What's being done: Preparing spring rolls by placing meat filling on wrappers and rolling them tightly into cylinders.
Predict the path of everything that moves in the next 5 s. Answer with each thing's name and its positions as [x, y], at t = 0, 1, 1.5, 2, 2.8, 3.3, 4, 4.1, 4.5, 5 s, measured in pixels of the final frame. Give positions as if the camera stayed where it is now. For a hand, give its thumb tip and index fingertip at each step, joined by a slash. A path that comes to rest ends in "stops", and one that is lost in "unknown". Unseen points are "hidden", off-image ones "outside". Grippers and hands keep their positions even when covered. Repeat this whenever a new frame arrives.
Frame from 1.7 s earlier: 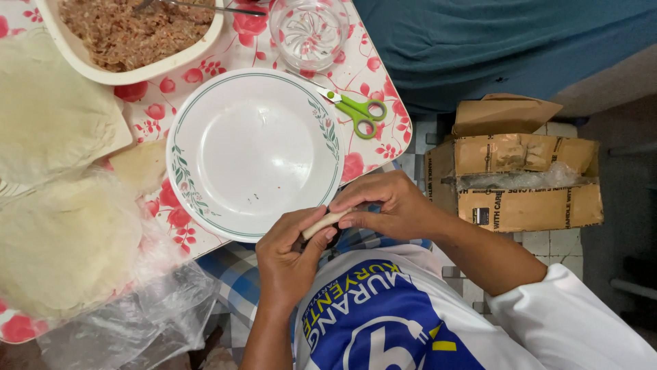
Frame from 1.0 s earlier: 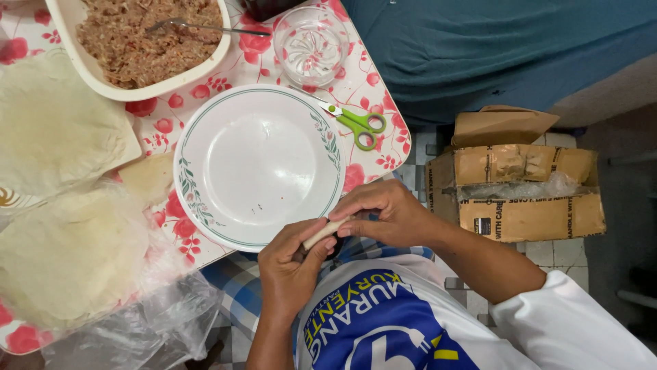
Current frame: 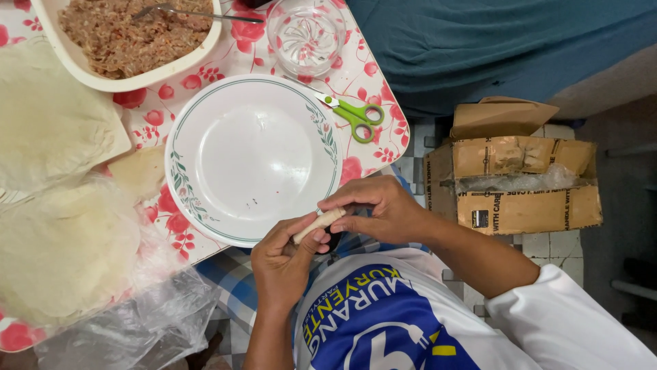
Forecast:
rolled spring roll: [319, 224] [321, 227] [321, 229] [330, 229] [325, 223] [316, 226] [304, 223] [305, 223] [311, 221] [312, 221]
left hand: [319, 234]/[315, 214] [326, 235]/[320, 216] [324, 236]/[318, 217] [330, 239]/[324, 215] [325, 236]/[312, 214] [315, 235]/[308, 218] [305, 233]/[294, 210] [306, 233]/[300, 211] [314, 231]/[309, 211] [313, 229]/[310, 213]
right hand: [334, 231]/[321, 204] [340, 225]/[339, 207] [344, 238]/[332, 191] [342, 234]/[329, 215] [337, 224]/[327, 208] [339, 217]/[324, 206] [329, 227]/[317, 198] [329, 226]/[321, 197] [327, 220]/[324, 192] [332, 215]/[330, 198]

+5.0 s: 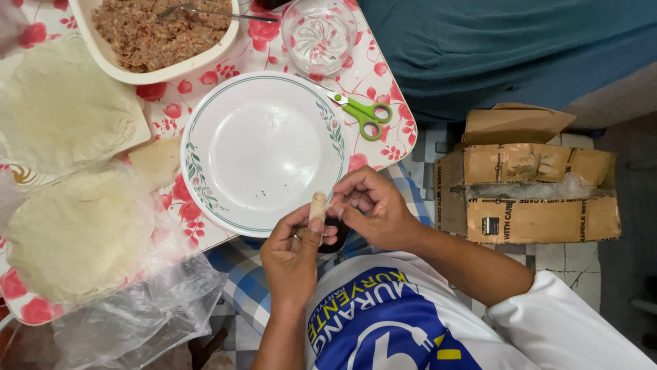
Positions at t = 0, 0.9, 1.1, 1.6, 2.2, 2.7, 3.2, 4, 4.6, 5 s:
rolled spring roll: [317, 212] [316, 220] [311, 227] [298, 218] [302, 203] [316, 209] [318, 219] [317, 227] stops
left hand: [318, 219]/[316, 205] [317, 223]/[315, 206] [309, 227]/[311, 214] [295, 220]/[295, 206] [297, 205]/[300, 194] [320, 218]/[308, 199] [321, 228]/[313, 207] [324, 228]/[319, 208] [323, 233]/[316, 214] [320, 233]/[309, 216]
right hand: [337, 207]/[336, 190] [335, 196]/[335, 187] [341, 182]/[335, 175] [364, 100]/[339, 95] [329, 187]/[309, 152] [328, 225]/[302, 180] [333, 215]/[328, 195] [332, 228]/[321, 206] [329, 225]/[319, 209] [329, 233]/[317, 207]

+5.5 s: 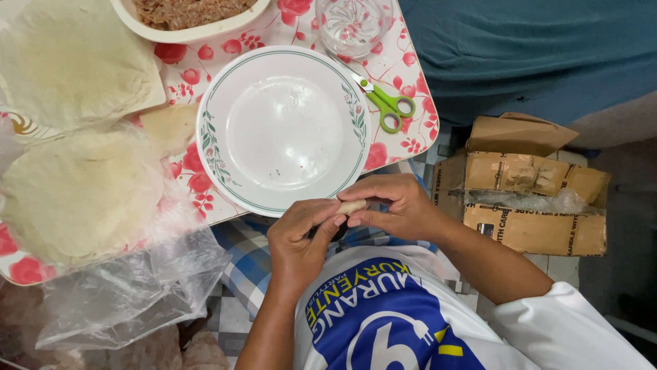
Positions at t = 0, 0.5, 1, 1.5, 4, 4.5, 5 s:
rolled spring roll: [344, 210] [339, 213] [335, 211] [335, 210] outside stops
right hand: [349, 220]/[341, 195] [349, 223]/[342, 197] [350, 216]/[344, 199] [348, 212]/[342, 197] outside outside outside

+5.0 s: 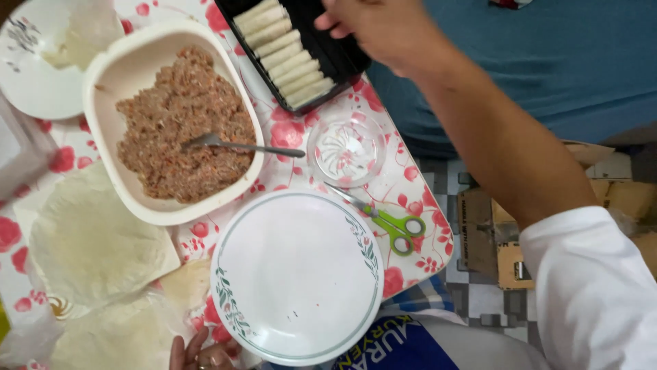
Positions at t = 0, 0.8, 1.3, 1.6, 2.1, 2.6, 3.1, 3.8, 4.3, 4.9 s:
thin round spring roll wrapper: [97, 238] [97, 238] [97, 238] [97, 238] [97, 238] [97, 238] [97, 238] [97, 238] [95, 228] [99, 224]
left hand: [214, 352]/[174, 343] [229, 346]/[191, 338] [236, 346]/[195, 338] [238, 346]/[201, 334] [240, 345]/[204, 332] [238, 345]/[205, 333] [238, 350]/[207, 336] [125, 307]/[88, 298] [127, 274]/[107, 265] [117, 264]/[107, 247]
right hand: [329, 2]/[323, 14] [398, 233]/[392, 216] [389, 236]/[383, 224] [389, 238]/[383, 226] [393, 239]/[389, 226] [395, 233]/[388, 224] [399, 234]/[392, 222] [389, 235]/[388, 221] [388, 231]/[387, 216] [386, 232]/[384, 216]

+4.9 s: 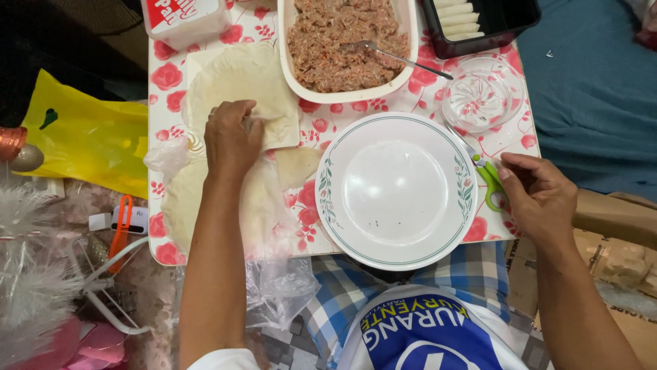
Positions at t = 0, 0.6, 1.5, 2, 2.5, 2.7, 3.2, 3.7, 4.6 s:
thin round spring roll wrapper: [242, 92] [241, 72] [188, 81] [266, 125] [473, 226] [507, 259] [577, 317] [559, 359] [478, 365]
left hand: [254, 123]/[253, 105] [225, 91]/[228, 92] [157, 49]/[161, 50] [245, 76]/[237, 86] [439, 209]/[465, 193] [507, 249]/[527, 240] outside [508, 338]/[522, 341] [458, 337]/[481, 341]
right hand: [501, 170]/[504, 156] [502, 171]/[506, 157] [505, 169]/[508, 156] [494, 214]/[502, 192] [490, 257]/[456, 260] [511, 277]/[475, 297] [554, 233]/[483, 224] [561, 267]/[494, 263] [498, 351]/[462, 290]

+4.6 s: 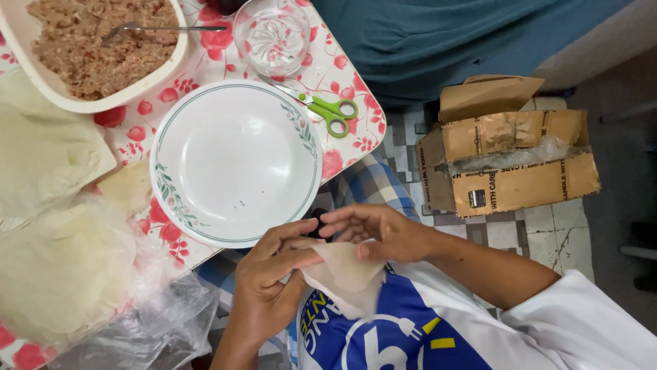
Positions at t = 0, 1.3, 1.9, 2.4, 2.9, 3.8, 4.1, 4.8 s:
thin round spring roll wrapper: [345, 275] [303, 277] [325, 281] [324, 268] [320, 268] [318, 263] [323, 262] [374, 267]
left hand: [311, 262]/[327, 254] [251, 325]/[259, 266] [294, 263]/[288, 244] [280, 244]/[276, 231] [293, 247]/[280, 230] [290, 240]/[275, 225] [308, 245]/[292, 229] [360, 274]/[326, 221]
right hand: [357, 253]/[323, 218] [320, 234]/[305, 231] [303, 255]/[288, 251] [322, 241]/[302, 219] [316, 232]/[300, 213] [322, 255]/[326, 234] [344, 248]/[315, 224] [366, 251]/[350, 248]

